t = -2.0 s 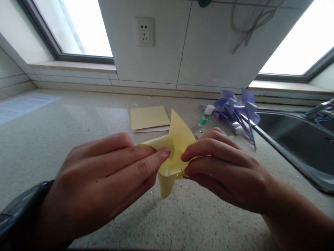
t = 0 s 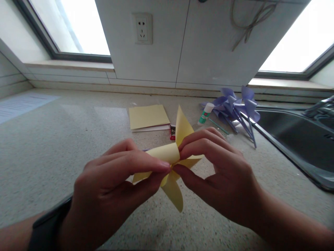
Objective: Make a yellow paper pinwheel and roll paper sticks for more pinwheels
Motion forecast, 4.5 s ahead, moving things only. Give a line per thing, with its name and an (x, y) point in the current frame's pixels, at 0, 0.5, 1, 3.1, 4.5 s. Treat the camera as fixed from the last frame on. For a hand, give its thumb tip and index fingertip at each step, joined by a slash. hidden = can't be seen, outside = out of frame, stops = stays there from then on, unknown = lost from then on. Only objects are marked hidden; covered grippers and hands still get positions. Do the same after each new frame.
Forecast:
yellow paper pinwheel: (172, 160) (174, 162) (171, 148) (176, 180) (172, 180)
left hand: (159, 174)/(169, 169) (159, 175)/(169, 168) (142, 167)/(132, 119) (172, 194)/(175, 178) (152, 195)/(163, 177)
right hand: (176, 165)/(181, 161) (176, 165)/(179, 166) (190, 155)/(191, 160) (184, 177)/(181, 180) (188, 166)/(197, 170)

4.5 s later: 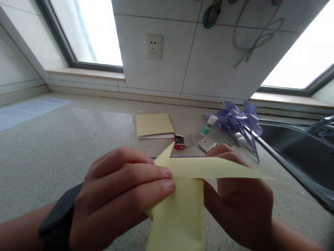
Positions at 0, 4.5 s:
yellow paper pinwheel: (180, 188) (189, 187)
left hand: (162, 202)/(172, 185) (163, 194)/(180, 194)

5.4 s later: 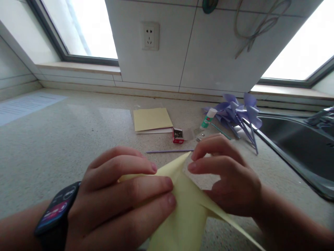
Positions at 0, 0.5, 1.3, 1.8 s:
yellow paper pinwheel: (184, 199) (191, 217) (180, 161) (179, 146)
left hand: (153, 212)/(171, 200) (166, 224)/(177, 210) (176, 168)/(176, 168) (143, 132)/(154, 144)
right hand: (191, 187)/(190, 172) (202, 205)/(181, 196) (175, 169)/(171, 161) (181, 147)/(178, 144)

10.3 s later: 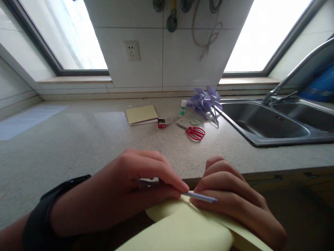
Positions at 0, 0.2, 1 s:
left hand: (174, 195)/(188, 198) (174, 196)/(189, 196) (174, 202)/(190, 204)
right hand: (199, 216)/(188, 201) (202, 216)/(188, 202) (214, 226)/(195, 211)

